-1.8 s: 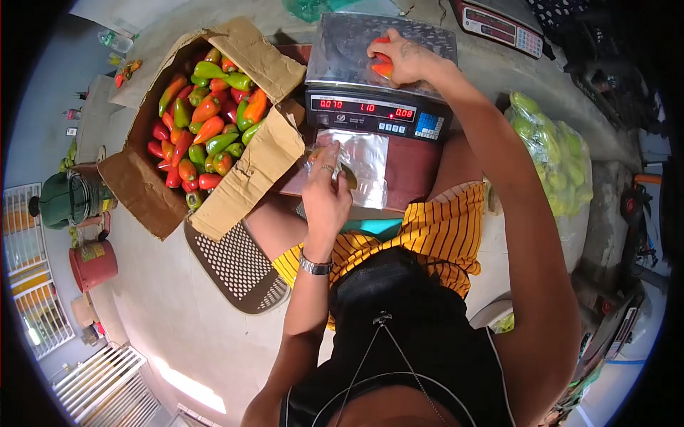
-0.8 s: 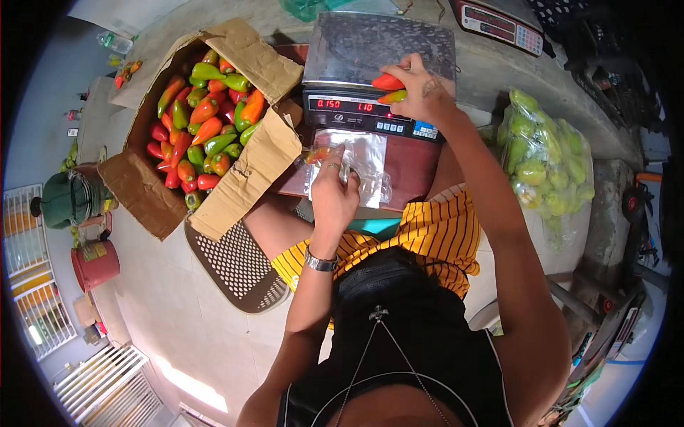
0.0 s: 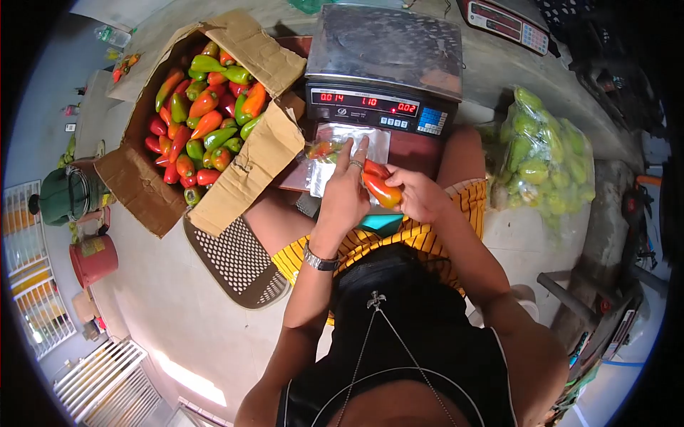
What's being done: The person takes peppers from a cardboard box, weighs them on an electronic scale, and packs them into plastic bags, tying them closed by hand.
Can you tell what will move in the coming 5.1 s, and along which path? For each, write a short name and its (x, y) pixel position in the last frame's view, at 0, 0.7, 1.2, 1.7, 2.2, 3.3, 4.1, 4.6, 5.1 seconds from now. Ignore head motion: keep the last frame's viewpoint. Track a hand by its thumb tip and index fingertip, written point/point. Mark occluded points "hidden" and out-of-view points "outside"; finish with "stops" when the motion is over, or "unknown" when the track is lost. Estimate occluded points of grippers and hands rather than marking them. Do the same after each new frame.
red and orange-green peppers: (379, 185) (365, 184) (360, 169) (364, 156) (378, 133) hidden hidden hidden hidden
small clear plastic bag of peppers: (336, 157) (339, 159) (342, 162) (355, 153) (368, 142) (388, 143) (350, 161) (363, 166) (348, 167)
left hand: (364, 189)/(364, 141) (356, 184)/(347, 140) (352, 187)/(351, 138) (306, 145)/(298, 129) (305, 135)/(308, 124) (404, 113)/(371, 108) (369, 202)/(335, 150) (372, 205)/(338, 151) (343, 197)/(329, 157)
right hand: (391, 179)/(371, 171) (367, 177)/(360, 184) (359, 161)/(353, 163) (389, 154)/(394, 144) (416, 158)/(422, 143) (391, 174)/(392, 72) (356, 177)/(350, 154) (350, 182)/(344, 159) (341, 162)/(340, 167)

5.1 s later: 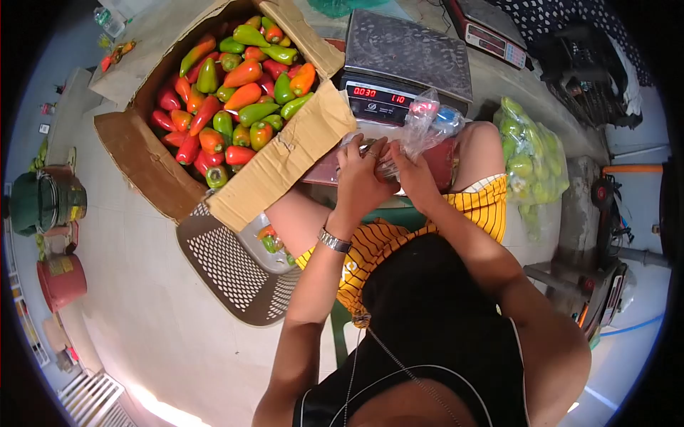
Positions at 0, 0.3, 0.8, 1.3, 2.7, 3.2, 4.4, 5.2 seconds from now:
small clear plastic bag of peppers: (398, 149) (370, 144) (442, 131) (450, 176) (437, 189) (424, 151) (466, 166) (441, 144)
left hand: (392, 179)/(382, 138) (386, 174)/(376, 156) (439, 148)/(435, 138) (456, 155)/(457, 156) (418, 173)/(422, 174) (410, 159)/(408, 149) (443, 157)/(444, 154) (422, 151)/(424, 150)
right hand: (394, 143)/(384, 152) (376, 163)/(372, 151) (439, 127)/(438, 118) (483, 93)/(475, 105) (453, 145)/(450, 163) (448, 145)/(446, 165) (462, 164)/(437, 155) (436, 178)/(431, 184)

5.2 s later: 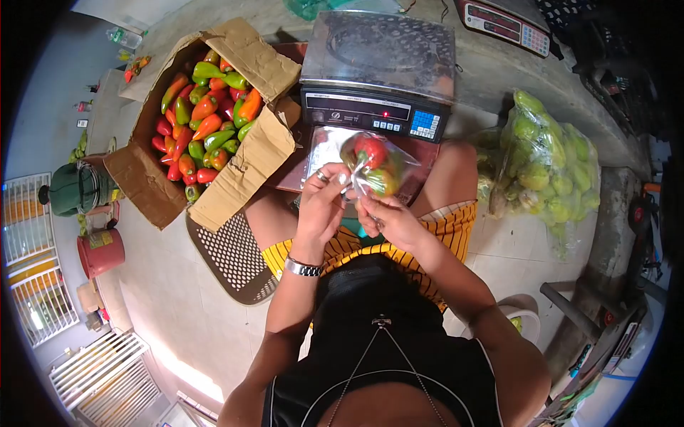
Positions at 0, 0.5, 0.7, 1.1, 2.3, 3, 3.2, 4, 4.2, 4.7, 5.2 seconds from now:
small clear plastic bag of peppers: (373, 165) (359, 190) (386, 173) (369, 220) (398, 151) (380, 140) (399, 130) (359, 193) (353, 177) (366, 178) (364, 196)
left hand: (344, 175)/(347, 174) (348, 175)/(347, 174) (355, 171)/(353, 167) (352, 190)/(355, 189) (364, 173)/(365, 166) (363, 152)/(363, 149) (362, 156)/(367, 151) (348, 177)/(351, 170) (351, 159)/(354, 147) (359, 171)/(362, 161) (357, 187)/(361, 180)
right hand: (361, 203)/(358, 209) (367, 179)/(366, 196) (365, 196)/(359, 211) (384, 190)/(376, 194) (374, 196)/(373, 188) (374, 162)/(373, 166) (374, 173)/(366, 172) (367, 171)/(361, 162) (366, 156)/(362, 147) (367, 163)/(377, 169) (372, 187)/(362, 178)

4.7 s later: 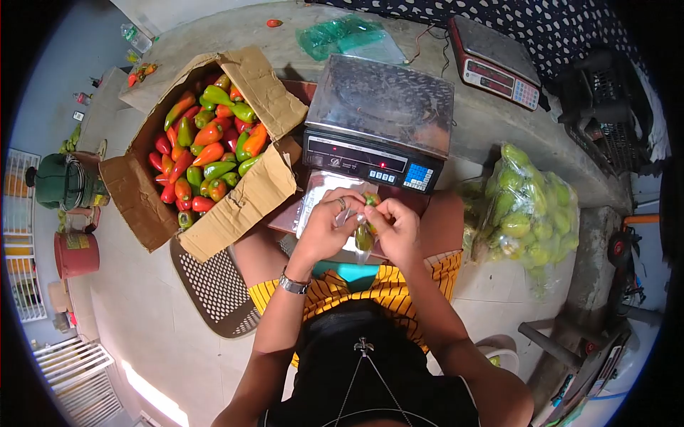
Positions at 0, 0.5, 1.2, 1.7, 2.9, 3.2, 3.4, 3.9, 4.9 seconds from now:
small clear plastic bag of peppers: (364, 226) (361, 244) (367, 232) (354, 241) (366, 218) (366, 219) (366, 222) (364, 231) (357, 217)
left hand: (358, 219)/(363, 210) (354, 234)/(359, 228) (357, 238)/(361, 231) (349, 238)/(352, 230) (351, 231)/(353, 225) (349, 235)/(351, 228) (349, 236)/(352, 229) (350, 238)/(354, 235) (351, 229)/(356, 228)
right hand: (367, 212)/(375, 219) (369, 236)/(362, 227) (369, 234)/(368, 238) (362, 243)/(354, 231) (361, 234)/(364, 228) (359, 239)/(362, 231) (359, 239)/(364, 231) (360, 244)/(363, 234) (357, 233)/(362, 232)

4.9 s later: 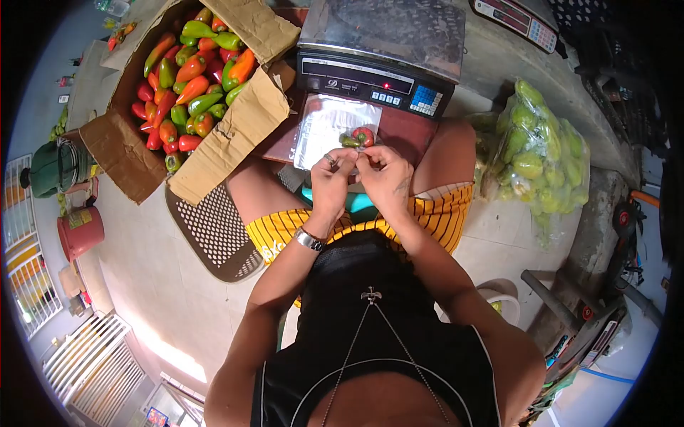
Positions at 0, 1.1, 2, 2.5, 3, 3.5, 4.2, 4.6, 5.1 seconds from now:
small clear plastic bag of peppers: (359, 140) (356, 137) (364, 138) (360, 140) (361, 142) (360, 140) (358, 151) (350, 157) (338, 183)
left hand: (353, 154)/(358, 153) (359, 153)/(358, 161) (356, 153)/(362, 153) (350, 157)/(363, 154) (360, 157)/(354, 166) (356, 157)/(357, 158) (360, 164)/(358, 149) (367, 169)/(361, 146) (351, 198)/(345, 154)
right hand: (360, 158)/(365, 157) (359, 157)/(369, 153) (365, 157)/(372, 155) (363, 154)/(373, 152) (363, 159)/(369, 154) (370, 159)/(375, 149) (366, 152)/(367, 147) (361, 162)/(361, 158) (337, 185)/(336, 180)

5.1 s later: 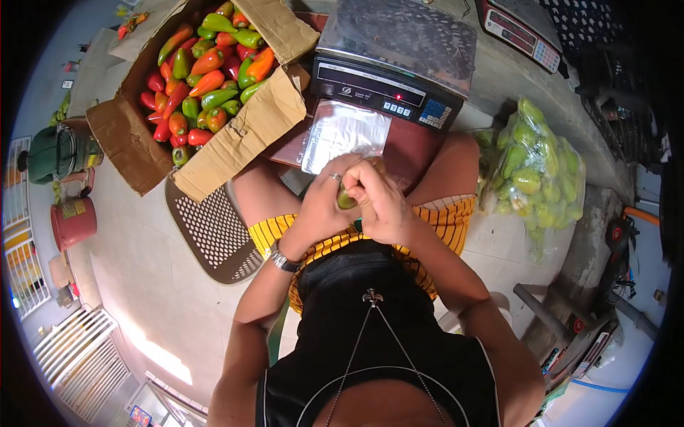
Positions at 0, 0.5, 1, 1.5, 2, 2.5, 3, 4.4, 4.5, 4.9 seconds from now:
small clear plastic bag of peppers: (353, 188) (321, 199) (226, 236) (242, 247) (257, 257) hidden hidden hidden hidden hidden
empty clear plastic bag: hidden (346, 142) (346, 142) (346, 142) (346, 141) (347, 140) (350, 138) (417, 150) (419, 154) (413, 163)
left hand: (362, 203)/(360, 160) (319, 210)/(320, 203) (223, 229)/(221, 232) (272, 230)/(267, 232) (255, 213)/(252, 217) (269, 172)/(268, 175) (357, 138)/(354, 136) (436, 133)/(427, 108) (436, 127)/(432, 110) (419, 123)/(412, 124)
right hand: (354, 190)/(355, 184) (329, 198)/(329, 192) (368, 176)/(374, 173) (357, 165)/(361, 163) (329, 155)/(337, 149) (332, 150)/(343, 149) (362, 158)/(369, 152) (466, 106)/(473, 93) (464, 108)/(472, 94) (438, 117)/(447, 101)

